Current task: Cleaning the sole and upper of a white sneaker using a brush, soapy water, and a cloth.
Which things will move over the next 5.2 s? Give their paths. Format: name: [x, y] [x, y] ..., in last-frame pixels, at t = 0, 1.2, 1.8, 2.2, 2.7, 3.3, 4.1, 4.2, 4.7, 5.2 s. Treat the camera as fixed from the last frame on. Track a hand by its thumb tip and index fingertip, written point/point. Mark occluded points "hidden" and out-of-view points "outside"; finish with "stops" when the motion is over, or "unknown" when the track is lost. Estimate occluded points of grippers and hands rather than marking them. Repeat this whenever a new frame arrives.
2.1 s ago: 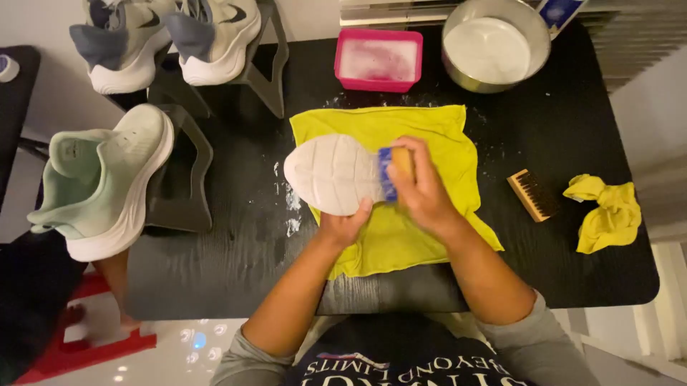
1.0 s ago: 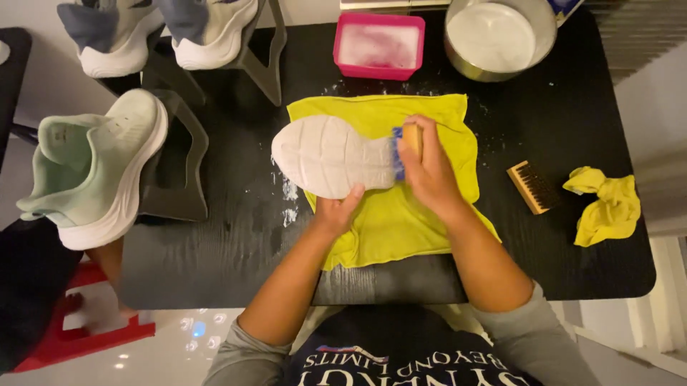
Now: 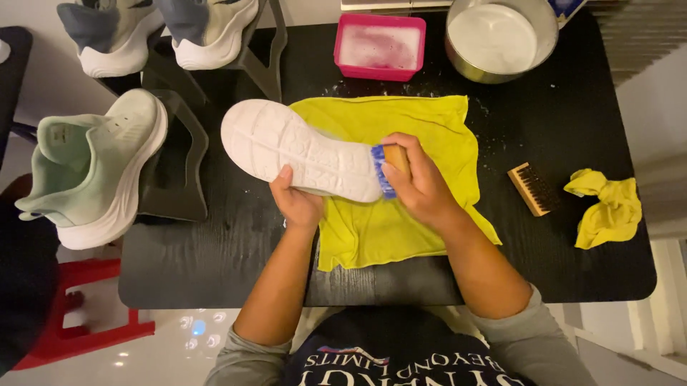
white-soled sneaker: [305, 157] [305, 162] [312, 159] [340, 168] [351, 164] [356, 160] [354, 153] [350, 153] [347, 151] [355, 153]
wooden brush with blue bristles: [391, 169] [403, 158] [389, 172] [396, 171] [413, 157] [417, 177] stops
left hand: [286, 168]/[274, 138] [298, 180]/[270, 151] [312, 181]/[285, 153] [378, 196]/[357, 156] [380, 203]/[353, 162] [385, 207]/[337, 153] [384, 198]/[337, 147] [383, 199]/[338, 148] [378, 192]/[331, 143] [388, 197]/[335, 142]
right hand: [388, 167]/[387, 142] [398, 153]/[404, 133] [385, 169]/[385, 146] [394, 168]/[393, 142] [411, 150]/[411, 125] [414, 170]/[418, 145] [414, 168]/[416, 144] [413, 168]/[415, 144] [411, 170]/[415, 143] [413, 165]/[416, 140]

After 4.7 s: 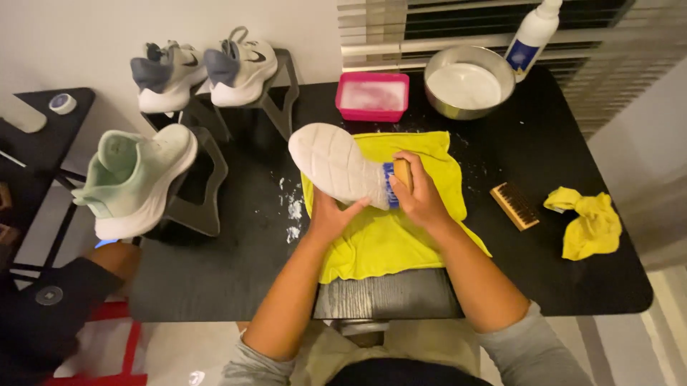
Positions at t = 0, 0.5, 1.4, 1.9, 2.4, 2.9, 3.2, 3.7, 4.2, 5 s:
white-soled sneaker: [340, 167] [347, 167] [344, 165] [349, 161] [335, 172] [334, 175] [335, 173] [326, 171] stops
wooden brush with blue bristles: [398, 183] [399, 179] [401, 179] [402, 181] [392, 174] [391, 172] [400, 169] [391, 180] [396, 173] [387, 171]
left hand: [368, 202]/[328, 162] [375, 203]/[330, 159] [373, 203]/[331, 163] [369, 185]/[318, 139] [349, 189]/[322, 161] [350, 199]/[324, 167] [345, 193]/[320, 165] [330, 184]/[307, 162] [328, 179]/[308, 160] [336, 182]/[315, 159]
right hand: [394, 178]/[396, 156] [395, 172]/[397, 152] [397, 172]/[397, 151] [398, 175]/[398, 150] [390, 169]/[389, 149] [393, 171]/[390, 147] [399, 166]/[396, 144] [389, 179]/[387, 158] [397, 170]/[395, 152] [385, 166]/[383, 146]

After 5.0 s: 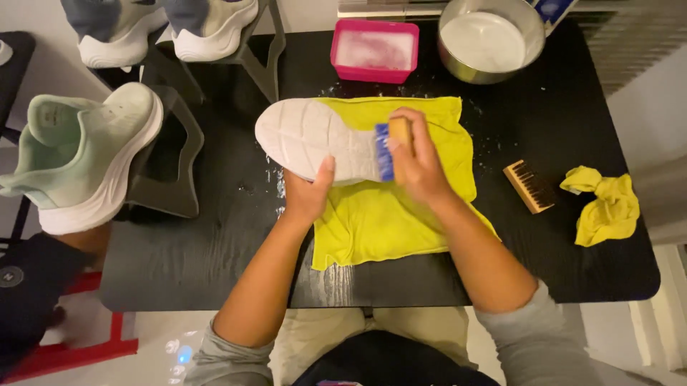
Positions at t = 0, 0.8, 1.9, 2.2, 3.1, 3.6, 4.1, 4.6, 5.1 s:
white-soled sneaker: [323, 144] [325, 150] [319, 140] [310, 139] [314, 140] [316, 143] stops
wooden brush with blue bristles: [394, 150] [379, 169] [389, 157] [395, 155] [407, 143] [386, 154] [386, 141] [368, 152] [362, 152]
left hand: [333, 161]/[307, 132] [349, 174]/[318, 139] [326, 153]/[299, 130] [299, 137]/[279, 127] [304, 143]/[280, 125] [314, 155]/[291, 137] [324, 156]/[302, 133] [333, 165]/[309, 136] [332, 163]/[308, 135]
right hand: [392, 145]/[391, 119] [376, 166]/[375, 142] [389, 155]/[383, 133] [395, 147]/[391, 127] [404, 137]/[405, 115] [384, 151]/[381, 130] [384, 131]/[384, 112] [365, 148]/[363, 125] [360, 143]/[357, 123]

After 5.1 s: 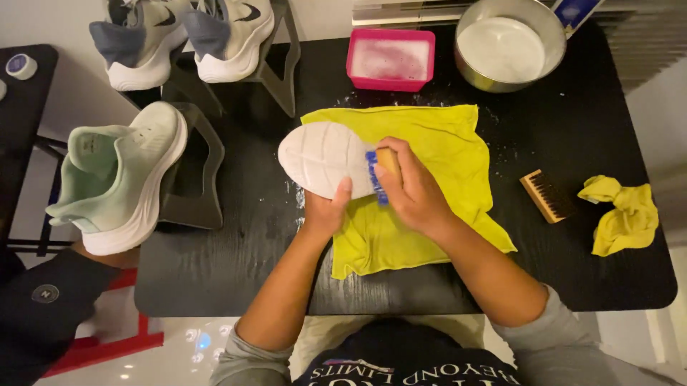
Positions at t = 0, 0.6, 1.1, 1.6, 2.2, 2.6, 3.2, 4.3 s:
wooden brush with blue bristles: [383, 175] [401, 164] [404, 161] [407, 162] [409, 162] [411, 158] [396, 166] [410, 155]
left hand: [352, 180]/[328, 151] [351, 179]/[324, 152] [347, 173]/[322, 148] [325, 157]/[304, 142] [306, 151]/[293, 140] [318, 152]/[296, 143] [327, 159]/[303, 142] [353, 181]/[328, 152]
right hand: [381, 167]/[378, 146] [395, 159]/[396, 138] [400, 156]/[400, 135] [404, 158]/[404, 139] [407, 158]/[403, 137] [409, 150]/[407, 131] [391, 161]/[388, 138] [408, 143]/[406, 125]

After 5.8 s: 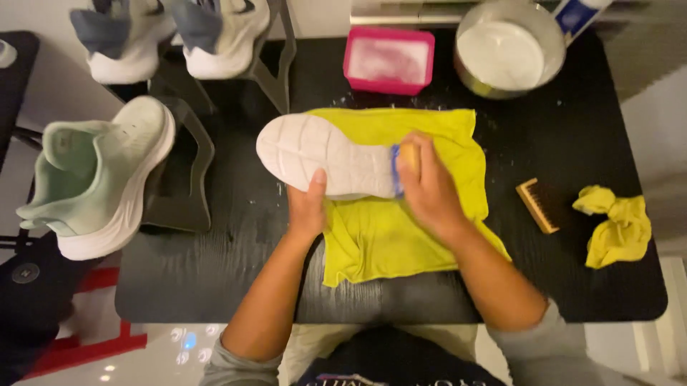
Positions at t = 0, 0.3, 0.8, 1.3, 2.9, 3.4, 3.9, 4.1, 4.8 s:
white-soled sneaker: [327, 161] [328, 159] [324, 161] [324, 161] hidden hidden [338, 169] [314, 172] [325, 173]
wooden brush with blue bristles: [406, 169] [415, 162] [411, 164] [394, 172] [558, 153] stops
small crumpled yellow cloth: [615, 225] [615, 225] [615, 225] [615, 225] [615, 225] [621, 222] [478, 175] [413, 188] [353, 177]
left hand: [321, 170]/[299, 147] [323, 161]/[300, 140] [308, 163]/[292, 142] [316, 166]/[297, 144] unknown
right hand: [401, 159]/[406, 143] [410, 156]/[414, 139] [405, 155]/[409, 132] [391, 166]/[390, 146] [607, 189]/[657, 163] [612, 216]/[634, 192] [487, 171]/[487, 145] [421, 180]/[410, 164] [347, 197]/[349, 169]

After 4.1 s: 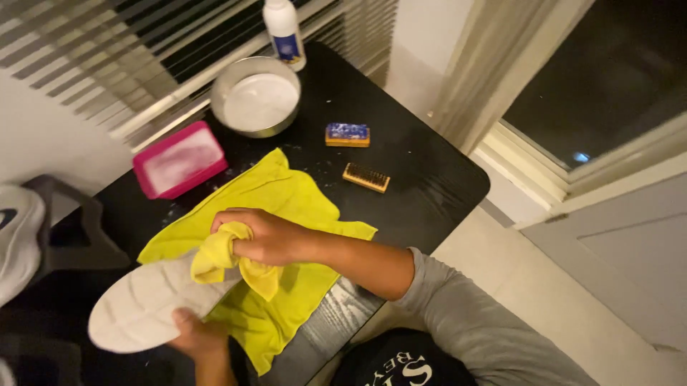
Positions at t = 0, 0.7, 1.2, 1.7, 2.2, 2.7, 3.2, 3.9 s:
white-soled sneaker: [163, 300] [178, 291] [179, 281] [168, 288] [160, 296] [178, 296] [173, 301] [171, 300]
small crumpled yellow cloth: [232, 257] [182, 286] [232, 235] [199, 268] [238, 229] [207, 262] [192, 293] [206, 280]
left hand: [178, 310]/[147, 299] [190, 293]/[164, 285] [181, 294]/[157, 286] [157, 300]/[145, 287] [116, 332]/[118, 296] [170, 324]/[157, 295] [172, 327]/[157, 299] [155, 330]/[149, 291]
right hand: [235, 246]/[218, 241] [193, 303]/[176, 281] [238, 229]/[227, 211] [199, 273]/[180, 261] [235, 212]/[233, 221] [200, 270]/[192, 262] [198, 273]/[198, 276] [215, 300]/[188, 285]

